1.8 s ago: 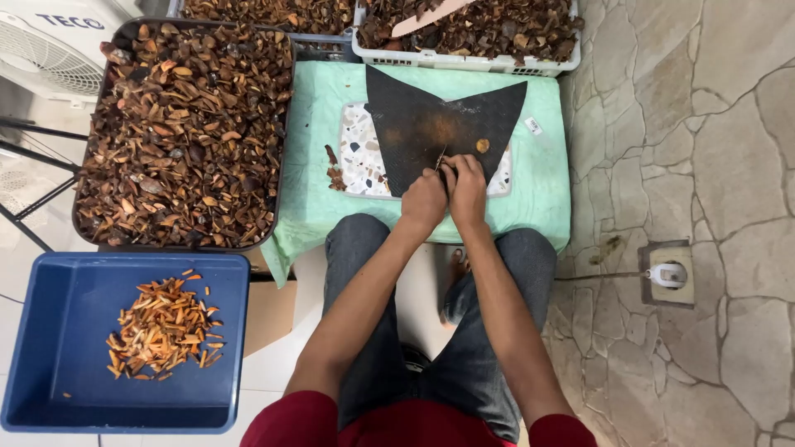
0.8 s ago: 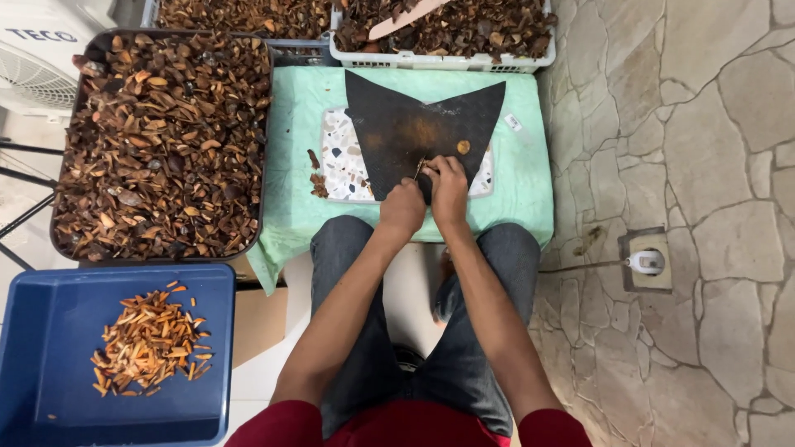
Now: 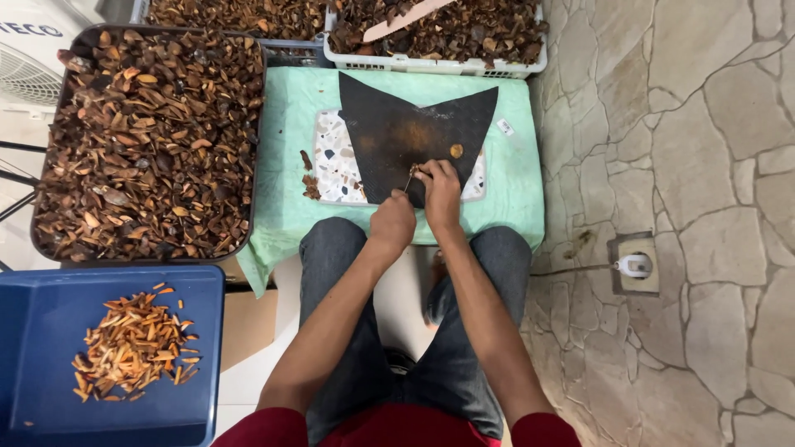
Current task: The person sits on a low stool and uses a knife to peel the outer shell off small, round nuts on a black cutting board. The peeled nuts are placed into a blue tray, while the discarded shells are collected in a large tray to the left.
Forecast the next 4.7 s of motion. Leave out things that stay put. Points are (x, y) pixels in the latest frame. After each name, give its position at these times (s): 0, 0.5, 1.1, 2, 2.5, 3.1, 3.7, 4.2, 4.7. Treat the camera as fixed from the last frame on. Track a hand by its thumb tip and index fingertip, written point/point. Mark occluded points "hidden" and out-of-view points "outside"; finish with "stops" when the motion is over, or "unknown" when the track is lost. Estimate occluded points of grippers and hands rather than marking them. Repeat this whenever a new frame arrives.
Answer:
small round brown nut with pale flesh: (417, 170) (417, 168) (417, 161) (416, 160) (416, 160) stops
left hand: (403, 206)/(395, 199) (399, 213)/(390, 214) (404, 201)/(393, 205) (407, 192)/(396, 200) (406, 192)/(396, 200) (410, 180)/(401, 191) stops
right hand: (415, 173)/(421, 169) (415, 171)/(421, 168) (417, 168)/(420, 154) (417, 165)/(419, 155) (419, 165)/(420, 156) (419, 160)/(422, 153) stops

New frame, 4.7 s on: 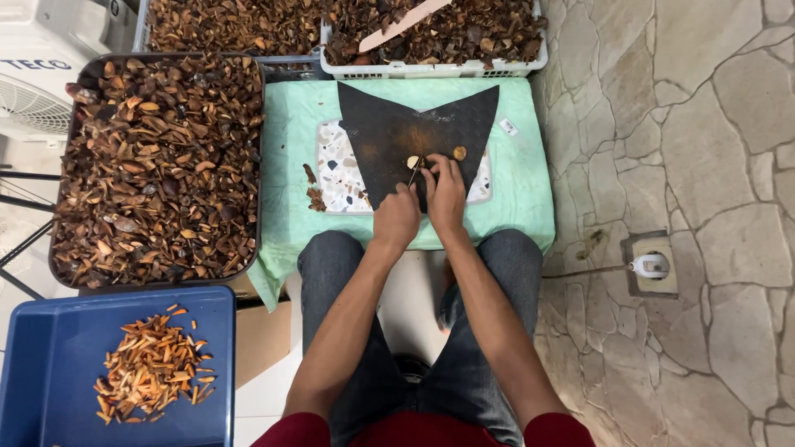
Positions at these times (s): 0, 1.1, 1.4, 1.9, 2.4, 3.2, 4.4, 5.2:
small knife: (412, 178) (415, 177) (418, 173) (415, 176) (411, 185) (410, 179) (405, 181) (390, 175)
left hand: (414, 188)/(405, 198) (417, 191)/(407, 198) (419, 186)/(410, 193) (412, 194)/(406, 197) (410, 200)/(403, 206) (410, 191)/(401, 199) (406, 194)/(398, 203) (393, 186)/(390, 198)
right hand: (425, 168)/(429, 159) (425, 168)/(427, 168) (425, 168)/(428, 167) (421, 168)/(425, 169) (421, 171)/(424, 184) (419, 172)/(424, 165) (418, 173)/(422, 160) (410, 172)/(415, 157)

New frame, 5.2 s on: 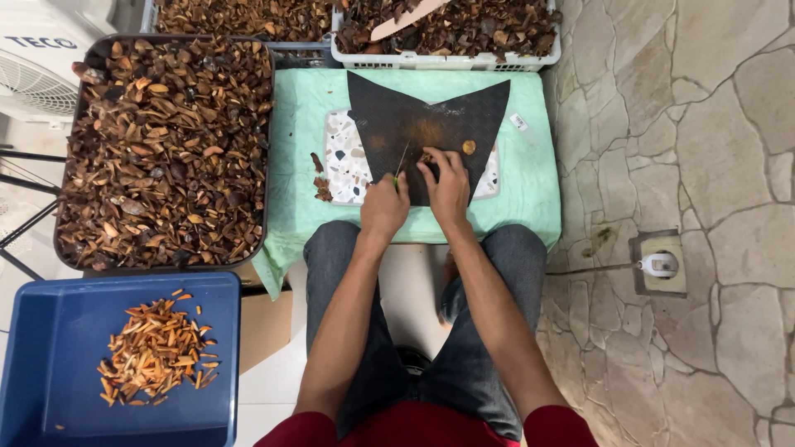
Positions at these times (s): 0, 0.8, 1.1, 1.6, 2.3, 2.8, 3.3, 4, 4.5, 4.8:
small knife: (400, 165) (403, 170) (399, 167) (408, 170) (415, 172) (410, 173) (420, 172) (417, 173) (423, 172) (425, 171)
small round brown nut with pale flesh: (427, 156) (408, 149) stops
small round golden-brown nut: (468, 147) (468, 147) (462, 154) (446, 159) (435, 157) stops
left hand: (403, 177)/(399, 189) (405, 181)/(397, 193) (403, 179)/(394, 191) (412, 180)/(403, 193) (416, 183)/(406, 196) (412, 185)/(404, 196) (425, 181)/(414, 189) (423, 183)/(412, 193) (428, 183)/(418, 192) (429, 183)/(418, 193)
right hand: (420, 163)/(426, 149) (465, 159)/(471, 133) (459, 158)/(463, 141) (429, 161)/(442, 147) (430, 160)/(436, 156) (424, 159)/(434, 146) (429, 163)/(437, 152) (432, 161)/(436, 147) (435, 159)/(438, 151) (434, 160)/(437, 155)

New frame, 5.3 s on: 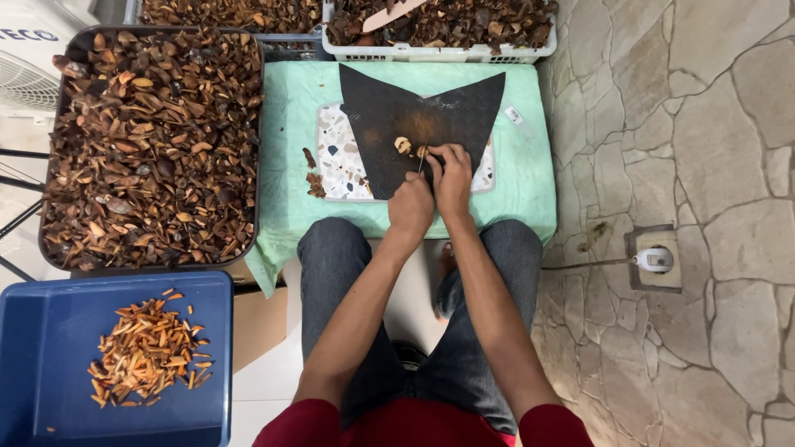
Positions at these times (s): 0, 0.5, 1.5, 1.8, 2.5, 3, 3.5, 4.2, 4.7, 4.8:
small knife: (421, 165) (423, 160) (411, 183) (401, 176) (418, 177) (418, 174) (419, 176) (407, 172) stops
small round golden-brown nut: (422, 151) (422, 151) (422, 156) (422, 154) (439, 159) (444, 159) (444, 160) (416, 157) stops
left hand: (424, 177)/(415, 185) (422, 177)/(417, 181) (409, 200)/(402, 216) (402, 190)/(398, 208) (418, 189)/(410, 204) (416, 187)/(408, 200) (419, 188)/(409, 202) (412, 182)/(402, 196) stops
right hand: (427, 156)/(430, 151) (427, 153)/(431, 150) (428, 159)/(431, 145) (418, 159)/(422, 145) (440, 166)/(448, 155) (443, 165)/(453, 155) (443, 165)/(452, 157) (419, 160)/(426, 143) (420, 158)/(427, 158) (420, 158)/(428, 159)

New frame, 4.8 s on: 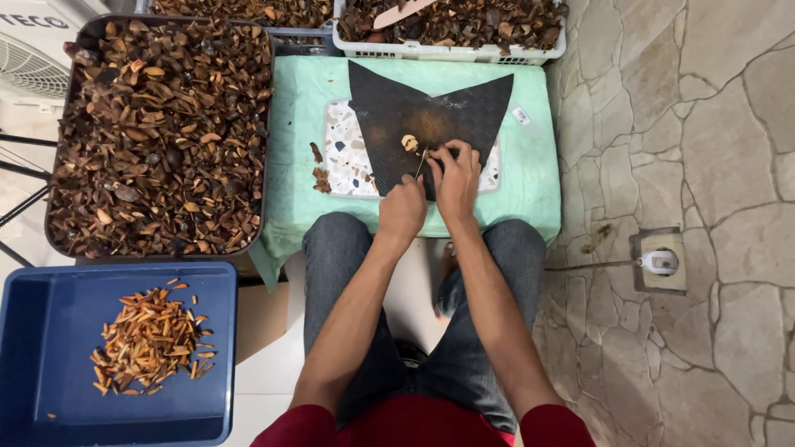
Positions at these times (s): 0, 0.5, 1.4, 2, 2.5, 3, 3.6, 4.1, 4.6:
right hand: (429, 154)/(437, 155) (428, 151)/(439, 158) (425, 157)/(437, 159) (429, 153)/(435, 165) (430, 156)/(437, 152) (432, 157)/(436, 156) (428, 156)/(436, 157) (433, 155)/(438, 157) (442, 162)/(450, 146)

